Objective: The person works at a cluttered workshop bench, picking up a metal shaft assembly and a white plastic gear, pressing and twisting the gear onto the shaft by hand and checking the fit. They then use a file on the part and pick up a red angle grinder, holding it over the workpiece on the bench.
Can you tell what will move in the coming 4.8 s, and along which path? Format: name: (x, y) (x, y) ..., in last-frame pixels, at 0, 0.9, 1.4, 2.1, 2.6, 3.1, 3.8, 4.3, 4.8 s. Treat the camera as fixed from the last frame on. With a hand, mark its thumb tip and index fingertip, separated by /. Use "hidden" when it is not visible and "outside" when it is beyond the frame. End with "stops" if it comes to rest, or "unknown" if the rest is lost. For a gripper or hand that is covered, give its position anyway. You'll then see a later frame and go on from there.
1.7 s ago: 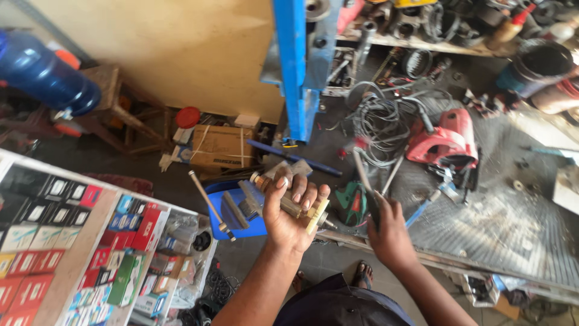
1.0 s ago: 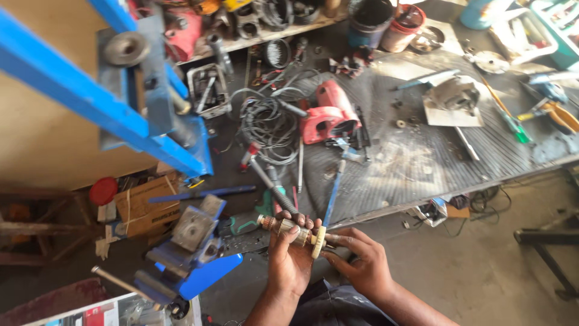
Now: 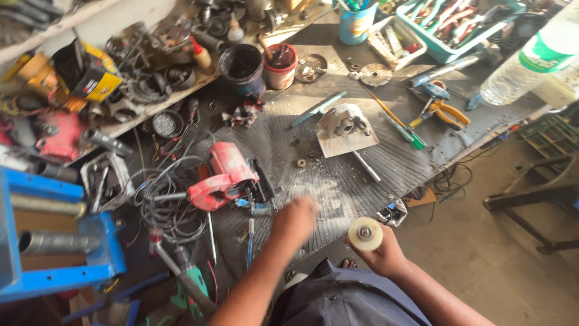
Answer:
metal armature shaft with white plastic gear: (365, 235) (344, 214) (336, 203) (346, 201) (348, 196) (352, 194) stops
left hand: (311, 207)/(313, 207) (292, 169)/(297, 164) (325, 206)/(323, 192) (324, 202)/(319, 180) (315, 168)/(312, 161) (320, 176)/(317, 175) (341, 187)/(336, 177) (344, 192)/(337, 187) (343, 193)/(337, 189)
right hand: (347, 244)/(347, 235) (338, 226)/(336, 219) (336, 218)/(332, 204) (344, 214)/(342, 204) (349, 206)/(350, 195) (352, 205)/(354, 198) (348, 208)/(352, 205) (349, 210)/(358, 206) (350, 211)/(358, 207)

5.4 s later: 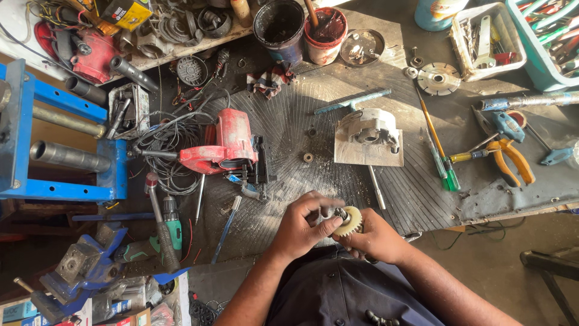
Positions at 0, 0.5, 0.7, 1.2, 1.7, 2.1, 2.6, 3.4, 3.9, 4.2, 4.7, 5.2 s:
metal armature shaft with white plastic gear: (348, 222) (346, 222) (347, 222) (345, 225) (344, 223) (341, 223) (345, 233) (300, 218) (295, 216) (310, 210) (319, 214) (313, 217)
left hand: (338, 222)/(340, 208) (328, 212)/(328, 196) (330, 219)/(325, 205) (333, 230)/(338, 210) (331, 222)/(337, 205) (325, 228)/(324, 210) (333, 244)/(340, 218) (285, 225)/(286, 209) (256, 189)/(258, 185) (274, 194)/(279, 189) (304, 210)/(304, 204) (296, 220)/(292, 212)
right hand: (339, 237)/(341, 239) (338, 238)/(338, 238) (338, 238)/(338, 237) (337, 240)/(343, 234) (336, 238)/(340, 234) (342, 235)/(346, 214) (329, 248)/(334, 237) (300, 229)/(307, 207) (287, 228)/(292, 209) (300, 222)/(310, 213) (310, 225)/(316, 210) (308, 230)/(314, 215)

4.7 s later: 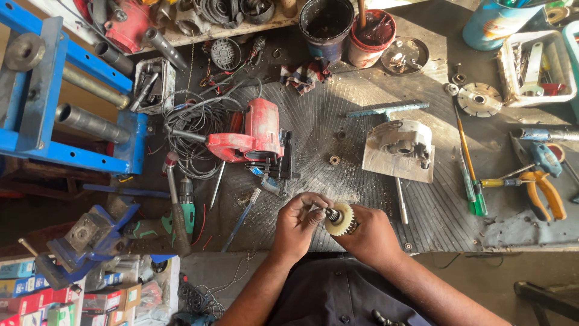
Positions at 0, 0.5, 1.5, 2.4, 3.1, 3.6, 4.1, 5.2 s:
metal armature shaft with white plastic gear: (341, 219) (334, 222) (279, 226) (263, 253) (273, 243) (294, 236) (307, 236) (416, 226)
metal gear housing with flat base plate: (399, 150) (399, 150) (399, 150) (399, 150) (399, 150) (399, 150) (399, 150) (443, 151)
left hand: (327, 213)/(326, 207) (318, 222)/(315, 214) (265, 222)/(258, 216) (239, 222)/(246, 212) (256, 234)/(261, 221) (278, 228)/(278, 224) (297, 226)/(297, 223) (423, 143)/(406, 120)
right hand: (330, 229)/(337, 215) (327, 233)/(334, 220) (273, 235)/(287, 230) (252, 263)/(255, 249) (264, 255)/(270, 246) (286, 247)/(294, 238) (296, 242)/(306, 238) (417, 245)/(406, 233)

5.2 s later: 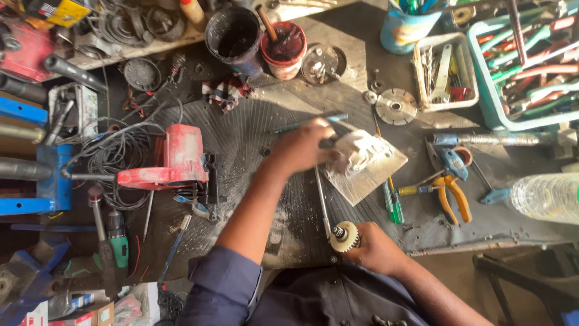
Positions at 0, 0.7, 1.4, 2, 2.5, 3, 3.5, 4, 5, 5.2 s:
metal armature shaft with white plastic gear: (345, 236) (339, 247) (301, 216) (297, 219) (297, 219) (299, 219) (305, 234) (309, 239) (215, 297) (175, 317)
T-handle socket wrench with blue handle: (319, 181) (257, 202) (211, 255) (209, 260) (224, 253) (235, 255) (228, 260) (226, 269) (120, 319) outside
metal gear housing with flat base plate: (362, 163) (373, 161) (373, 161) (373, 161) (373, 161) (373, 161) (373, 161) (373, 161) (373, 161) hidden
left hand: (345, 155)/(331, 131) (210, 183)/(207, 175) (132, 281)/(147, 277) (128, 286)/(143, 279) (149, 277)/(165, 270) (180, 279)/(189, 270) (177, 271)/(166, 274) (173, 277)/(162, 284) (51, 323)/(32, 319) (6, 318)/outside
right hand: (345, 255)/(336, 243) (326, 269)/(321, 222) (296, 222)/(295, 204) (289, 224)/(289, 206) (299, 213)/(287, 202) (301, 208)/(292, 205) (300, 240)/(300, 220) (299, 251)/(301, 227) (219, 316)/(225, 295) outside/(186, 321)

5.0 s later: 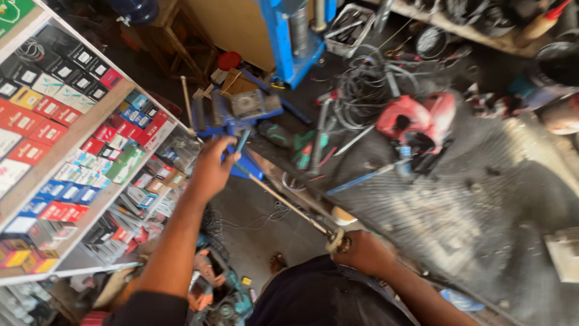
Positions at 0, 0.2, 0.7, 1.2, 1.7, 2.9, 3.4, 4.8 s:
metal armature shaft with white plastic gear: (337, 242) (296, 229) (289, 237) (278, 236) (275, 234) (279, 237) (281, 237) (443, 282)
T-handle socket wrench with blue handle: (276, 195) (246, 173) (244, 174) (247, 171) (244, 171) (246, 174) (247, 174) (322, 107)
left hand: (240, 155)/(236, 141) (220, 125)/(217, 107) (226, 125)/(225, 106) (225, 172)/(222, 165) (269, 233)/(287, 221) (279, 230)/(287, 229) (288, 229)/(292, 230) (327, 111)/(329, 101)
right hand: (335, 259)/(343, 248) (288, 246)/(298, 239) (276, 247)/(291, 241) (267, 252)/(275, 251) (268, 252)/(272, 251) (271, 255)/(277, 258) (273, 257)/(273, 249) (418, 278)/(426, 282)

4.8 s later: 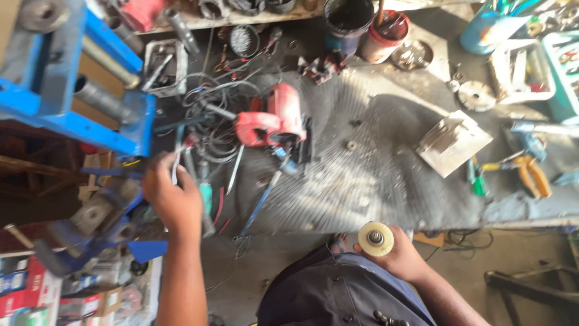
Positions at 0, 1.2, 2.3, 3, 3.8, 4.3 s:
metal armature shaft with white plastic gear: (375, 239) (342, 202) (351, 221) (349, 224) (326, 218) (339, 216)
metal gear housing with flat base plate: (453, 142) (458, 123) (388, 189) (393, 204) (382, 192) (370, 194)
left hand: (185, 167)/(180, 157) (348, 220)/(341, 193) (354, 235)/(354, 204) (354, 235)/(350, 209) (345, 226)/(340, 214) (339, 220)/(332, 200)
right hand: (356, 251)/(365, 247) (475, 128)/(481, 93) (420, 193)/(375, 165) (415, 202)/(370, 181) (397, 208)/(373, 183) (388, 191)/(366, 175)

